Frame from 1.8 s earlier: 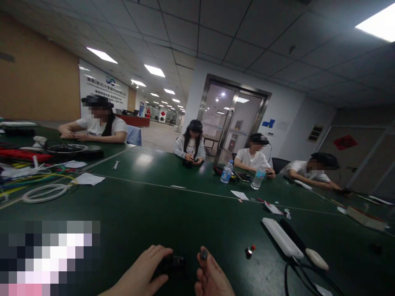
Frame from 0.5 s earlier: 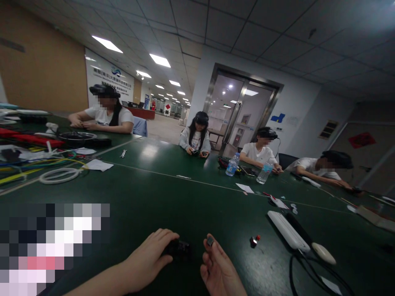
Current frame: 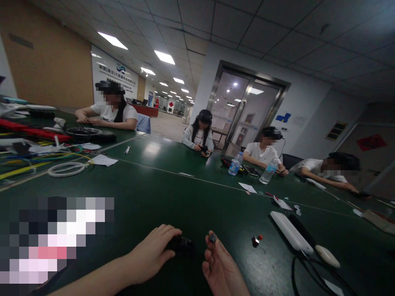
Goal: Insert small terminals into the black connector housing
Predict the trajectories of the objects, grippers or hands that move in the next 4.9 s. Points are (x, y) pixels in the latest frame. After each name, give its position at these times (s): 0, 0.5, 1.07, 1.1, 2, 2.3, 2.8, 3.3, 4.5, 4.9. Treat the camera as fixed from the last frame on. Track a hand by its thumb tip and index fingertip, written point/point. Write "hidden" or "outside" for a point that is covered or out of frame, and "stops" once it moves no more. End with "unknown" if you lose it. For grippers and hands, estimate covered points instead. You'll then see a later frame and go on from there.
small grey metal terminal: (212, 238) (213, 237) (212, 238) (212, 240) (214, 237) (206, 235) (182, 243) stops
right hand: (215, 240)/(212, 234) (216, 240)/(212, 235) (217, 239)/(213, 234) (217, 239)/(213, 234) (216, 238)/(213, 234) (207, 236)/(207, 229) (187, 254)/(181, 244) (188, 255)/(180, 247) (190, 258)/(189, 236) (190, 258)/(187, 237)

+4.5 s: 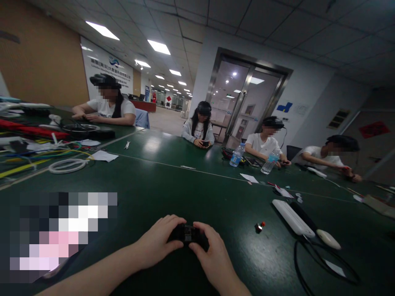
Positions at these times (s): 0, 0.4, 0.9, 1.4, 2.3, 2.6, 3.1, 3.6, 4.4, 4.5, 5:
small grey metal terminal: (188, 235) (188, 234) (189, 236) (189, 237) (189, 238) (189, 238) (200, 226) (217, 219) stops
left hand: (180, 245)/(188, 224) (180, 243)/(187, 224) (180, 244)/(189, 226) (181, 244)/(188, 225) (180, 244)/(189, 225) (180, 244)/(188, 225) (179, 243)/(186, 222) (180, 241)/(186, 222) (178, 237)/(183, 219) stops
right hand: (195, 245)/(194, 225) (196, 245)/(192, 226) (194, 245)/(188, 234) (195, 246)/(189, 236) (193, 249)/(187, 236) (193, 248)/(185, 237) (201, 230)/(200, 221) (222, 219)/(217, 214) stops

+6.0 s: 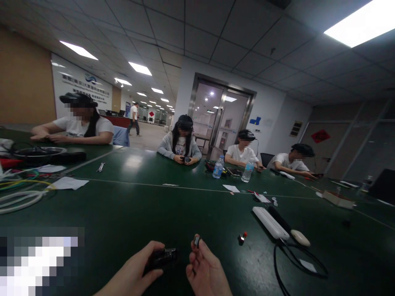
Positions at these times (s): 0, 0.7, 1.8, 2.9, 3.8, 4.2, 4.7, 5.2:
small grey metal terminal: (197, 241) (196, 240) (195, 242) (188, 244) (189, 244) (188, 244) (188, 244) (182, 250)
right hand: (200, 238)/(197, 237) (200, 238)/(197, 238) (199, 240)/(196, 238) (191, 244)/(189, 239) (191, 244)/(190, 238) (190, 244)/(189, 239) (189, 245)/(189, 239) (181, 256)/(182, 248)

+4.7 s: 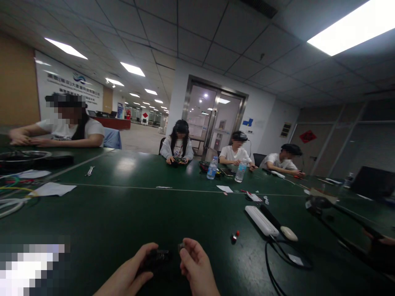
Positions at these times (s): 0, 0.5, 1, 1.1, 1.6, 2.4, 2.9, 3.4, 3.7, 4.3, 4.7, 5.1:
black connector housing: (156, 258) (157, 257) (156, 260) (155, 260) (153, 263) (154, 267) (153, 269) stops
small grey metal terminal: (181, 247) (175, 253) (169, 263) (167, 264) (164, 266) (164, 269) (163, 271) (163, 272) (163, 273) hidden hidden hidden
left hand: (150, 274)/(159, 249) (147, 273)/(158, 248) (149, 274)/(160, 248) (150, 274)/(161, 249) (151, 275)/(161, 251) (150, 279)/(162, 253) (147, 284)/(161, 249) (146, 285)/(164, 258) (146, 283)/(162, 257) (145, 282)/(161, 257) (145, 282)/(161, 256) (143, 282)/(157, 258)
right hand: (182, 247)/(182, 242) (173, 259)/(175, 251) (169, 270)/(166, 260) (168, 272)/(164, 261) (166, 274)/(158, 264) (165, 280)/(162, 255) (165, 286)/(160, 260) (165, 292)/(159, 265) (166, 292)/(160, 263) (162, 283)/(157, 272) stops

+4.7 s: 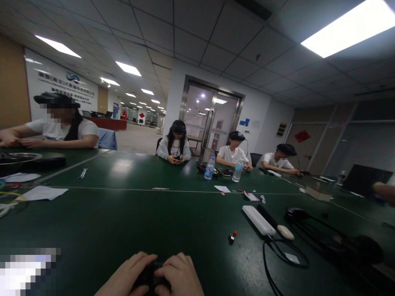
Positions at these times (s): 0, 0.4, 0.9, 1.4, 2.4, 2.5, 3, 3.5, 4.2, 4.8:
right hand: (156, 292)/(151, 279) (157, 290)/(151, 278) (157, 289)/(151, 276) (163, 287)/(155, 272) (191, 241)/(189, 235) (191, 241)/(188, 235) (191, 240)/(186, 239) (191, 240)/(186, 240) stops

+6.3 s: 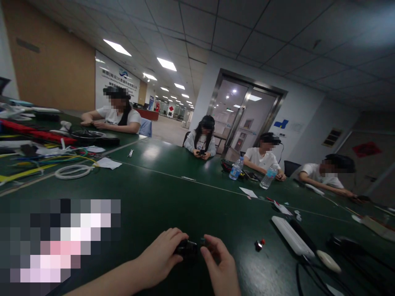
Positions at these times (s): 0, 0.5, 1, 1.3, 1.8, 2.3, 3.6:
small grey metal terminal: (203, 242) (191, 252) stops
right hand: (204, 246)/(204, 236) (194, 259)/(186, 248) (194, 259)/(186, 250) (193, 258)/(186, 250) (194, 259)/(187, 250) (195, 261)/(189, 245) (195, 263)/(191, 247)

